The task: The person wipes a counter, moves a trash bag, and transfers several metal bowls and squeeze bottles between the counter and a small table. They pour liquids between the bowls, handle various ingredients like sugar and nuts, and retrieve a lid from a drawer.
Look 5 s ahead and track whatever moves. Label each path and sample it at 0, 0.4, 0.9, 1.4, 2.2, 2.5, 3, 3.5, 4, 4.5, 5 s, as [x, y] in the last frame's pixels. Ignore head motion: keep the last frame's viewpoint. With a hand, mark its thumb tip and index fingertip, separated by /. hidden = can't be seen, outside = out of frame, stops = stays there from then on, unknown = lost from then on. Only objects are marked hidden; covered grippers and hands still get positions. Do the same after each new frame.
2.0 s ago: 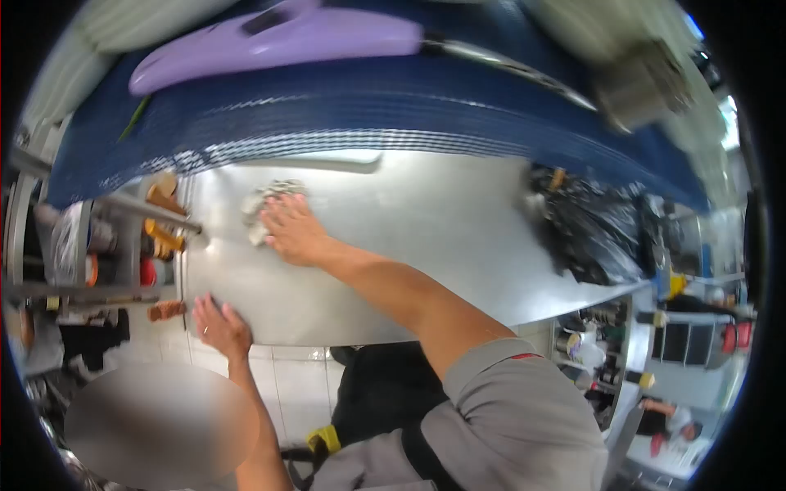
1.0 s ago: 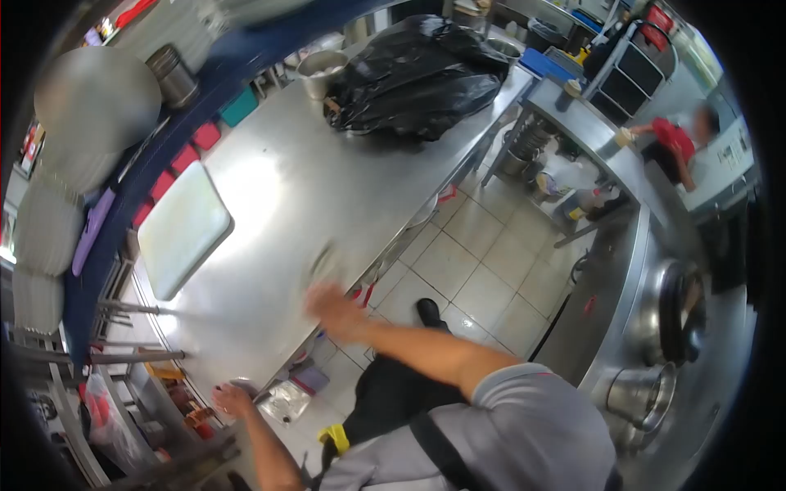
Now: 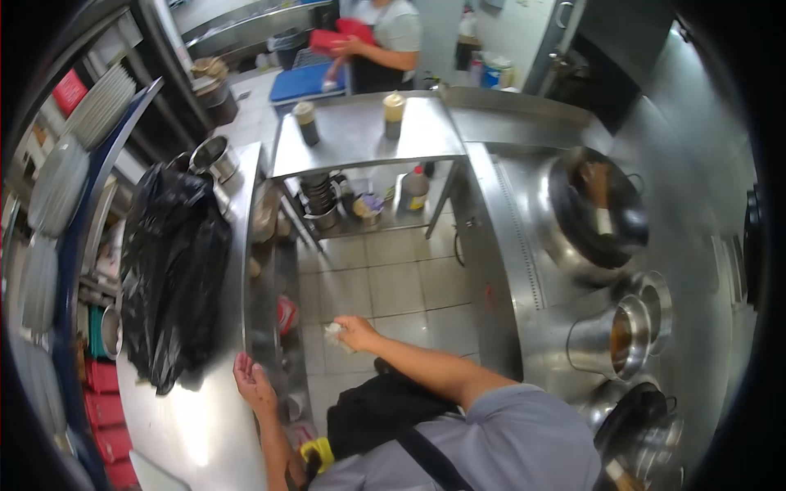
white wiping cloth: [336, 333] [402, 261] [494, 136] hidden hidden hidden hidden hidden [477, 119] stops
black plastic trash bag: [174, 273] [174, 273] [174, 273] [174, 273] [160, 268] [153, 265] [153, 275] [147, 257] [148, 236] stops
steel pot of dark sauce with spoon: hidden hidden hidden hidden hidden [191, 228] [191, 228] [191, 232] [235, 185] [378, 48] [425, 91]
left hand: [254, 367]/[240, 354] [265, 274]/[261, 262] [264, 186]/[265, 179] [222, 227]/[221, 227] [201, 219]/[177, 218] [171, 236]/[153, 240] [160, 284]/[152, 290] [152, 263]/[146, 269] [146, 259]/[144, 261] [162, 191]/[157, 191] [175, 160]/[168, 159]
right hand: [336, 330]/[331, 322] [384, 248]/[388, 248] [466, 113]/[469, 109] [270, 143]/[269, 145] [185, 213]/[194, 216] [201, 170]/[205, 174] [223, 155]/[229, 162] [210, 224]/[221, 225] [260, 175]/[263, 178] [410, 54]/[410, 56] [442, 99]/[442, 103]

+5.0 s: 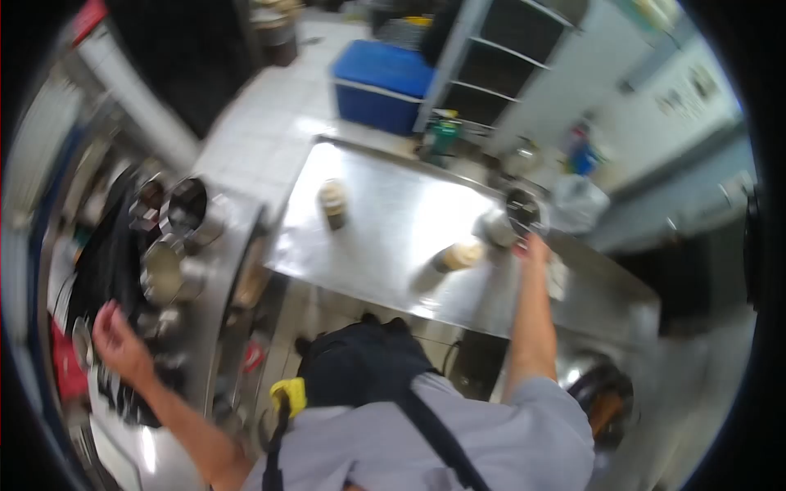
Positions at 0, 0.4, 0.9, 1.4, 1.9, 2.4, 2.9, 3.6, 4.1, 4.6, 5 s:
black plastic trash bag: [108, 288] [108, 288] [106, 322] [132, 308] [125, 330] [114, 333] [91, 353] stops
steel pot of dark liquid: [190, 210] [190, 210] [190, 210] [190, 210] [190, 210] [190, 210] [179, 212] [161, 222] [158, 231] [407, 346] [515, 330]
left hand: [114, 315]/[107, 306] [95, 272]/[91, 268] [131, 182]/[126, 172] [134, 187]/[131, 177] [87, 231]/[80, 224] [67, 297]/[58, 295] [120, 355]/[102, 343] [93, 349]/[87, 342] [93, 331]/[88, 320] [144, 276]/[142, 259] [166, 269]/[162, 250]
right hand: [531, 232]/[526, 233] [541, 233]/[536, 245] [421, 208]/[421, 213] [373, 301]/[377, 311] [320, 257]/[331, 262] [257, 225]/[264, 231] [199, 208]/[213, 212] [211, 209]/[218, 212] [268, 212]/[271, 220] [462, 329]/[462, 340] [523, 332]/[519, 339]

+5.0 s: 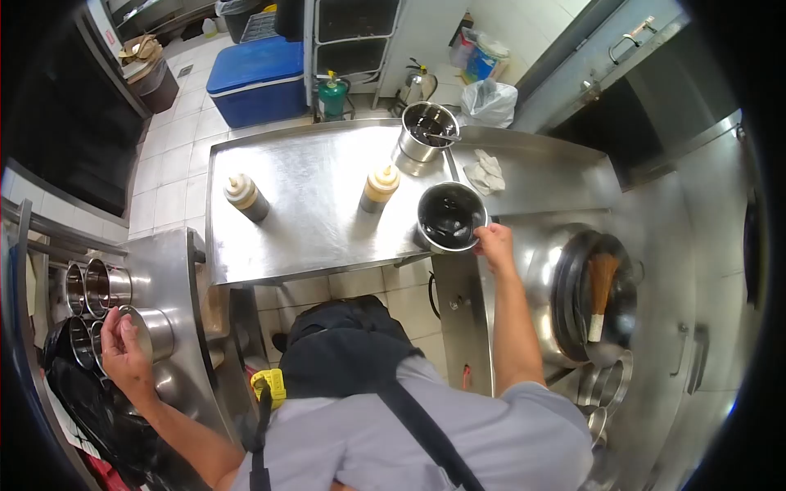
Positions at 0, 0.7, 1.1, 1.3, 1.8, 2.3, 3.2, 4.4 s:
black plastic trash bag: [88, 411] [88, 411] [118, 484] [123, 484] [122, 486] [126, 471] [124, 484] outside
steel pot of dark liquid: [451, 217] [447, 221] [369, 296] stops
left hand: [123, 321]/[114, 307] [154, 415]/[126, 422] [172, 439]/[144, 436] [178, 443]/[150, 439] [192, 463]/[167, 470] [209, 476]/outside [180, 490]/outside outside
right hand: [477, 229]/[477, 237] [488, 225]/[478, 246] [293, 289]/[310, 298] [233, 344]/[251, 343] [190, 381]/[199, 372] [189, 353]/[198, 344] [174, 444]/[180, 434] [174, 425]/[180, 423]

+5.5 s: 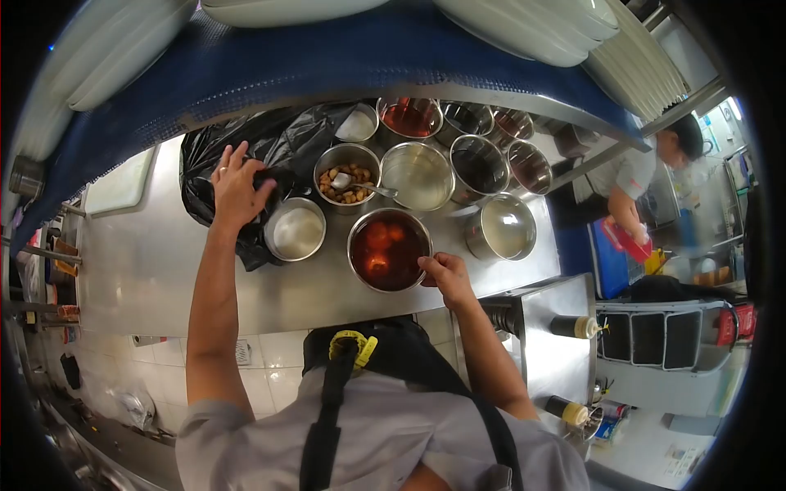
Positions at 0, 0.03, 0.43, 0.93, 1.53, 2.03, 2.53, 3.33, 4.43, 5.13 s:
black plastic trash bag: [252, 166] [251, 165] [232, 160] [237, 167] [550, 207] stops
steel pot of pale liquid: [505, 228] [505, 228] [505, 228] [505, 228] [505, 228] [505, 228] [508, 238] [557, 387] [558, 448] [598, 404]
squeeze bottle with yellow cap: [567, 411] [567, 411] [567, 411] [567, 411] [567, 411] [567, 411] [567, 411] [567, 411] [573, 415] [574, 387]
left hand: [266, 177]/[254, 158] [263, 173]/[253, 157] [226, 129]/[216, 121] [228, 148]/[232, 158] [274, 250]/[278, 250] [349, 271]/[347, 269] [345, 247]/[340, 244] [509, 256]/[508, 253] [572, 421]/[589, 412] [577, 401]/[594, 386]
right hand: [423, 258]/[425, 270] [423, 258]/[425, 270] [423, 259]/[428, 272] [426, 258]/[425, 270] [505, 267]/[495, 270] [520, 252]/[513, 259] [521, 265]/[520, 270] [550, 408]/[547, 409] [542, 466]/[542, 467] [586, 417]/[585, 419]

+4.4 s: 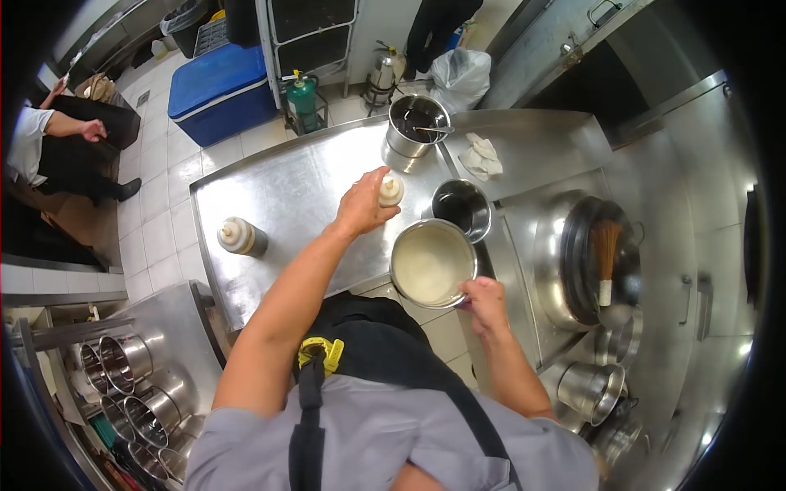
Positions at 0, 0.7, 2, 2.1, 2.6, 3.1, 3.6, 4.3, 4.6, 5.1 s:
steel pot of pale liquid: [432, 263] [371, 152] [359, 137] stops
steel pot of smooth red sauce: [125, 361] [125, 361] [125, 361] [125, 361] [125, 361] [125, 361] [120, 361] [156, 360] [254, 326] [416, 229]
squeeze bottle with yellow cap: [388, 191] [330, 232] [356, 199] stops
left hand: [394, 212]/[383, 171] [346, 246]/[321, 208] [290, 277]/[279, 260] [221, 319]/[217, 312] [195, 430]/[196, 427] [219, 479]/[214, 475] [225, 486]/[219, 483] [215, 464]/[211, 460] [224, 417]/[221, 412] [329, 282]/[322, 265]
right hand: [461, 285]/[461, 288] [395, 169]/[397, 172] [366, 190]/[372, 165] [364, 192]/[374, 164] [193, 349]/[178, 332] [126, 378]/[132, 367] [126, 365]/[130, 353] [168, 356]/[172, 353] [286, 325]/[296, 326] [455, 233]/[467, 240]

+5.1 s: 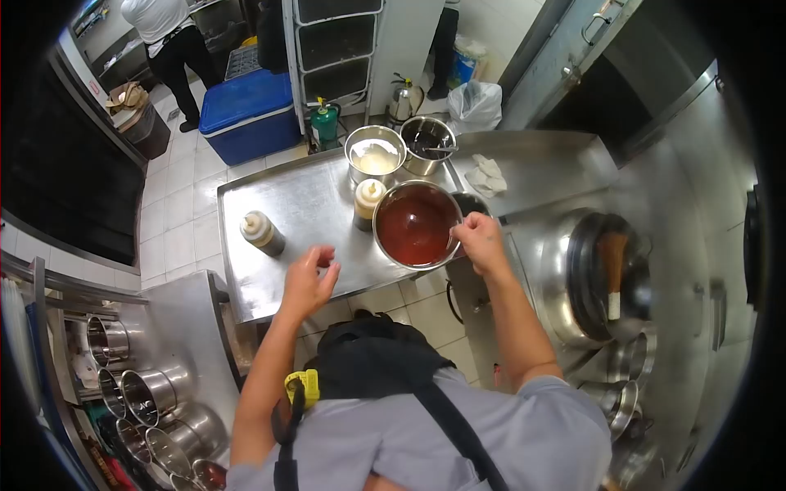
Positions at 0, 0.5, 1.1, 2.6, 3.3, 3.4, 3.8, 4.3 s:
steel pot of smooth red sauce: [418, 225] [420, 181] [406, 196] [410, 190] stops
left hand: [336, 266]/[331, 251] [379, 206]/[358, 178] [368, 219]/[348, 186] [243, 312]/[226, 302] [126, 336]/[124, 335] [123, 340]/[124, 336] [106, 350]/[111, 346] [110, 345]/[114, 346]
right hand: [454, 229]/[465, 235] [450, 179]/[459, 179] [427, 182]/[434, 177] [413, 153]/[424, 150] [364, 189]/[371, 181] [366, 197]/[372, 187] [370, 239]/[375, 231] [356, 229]/[359, 223]

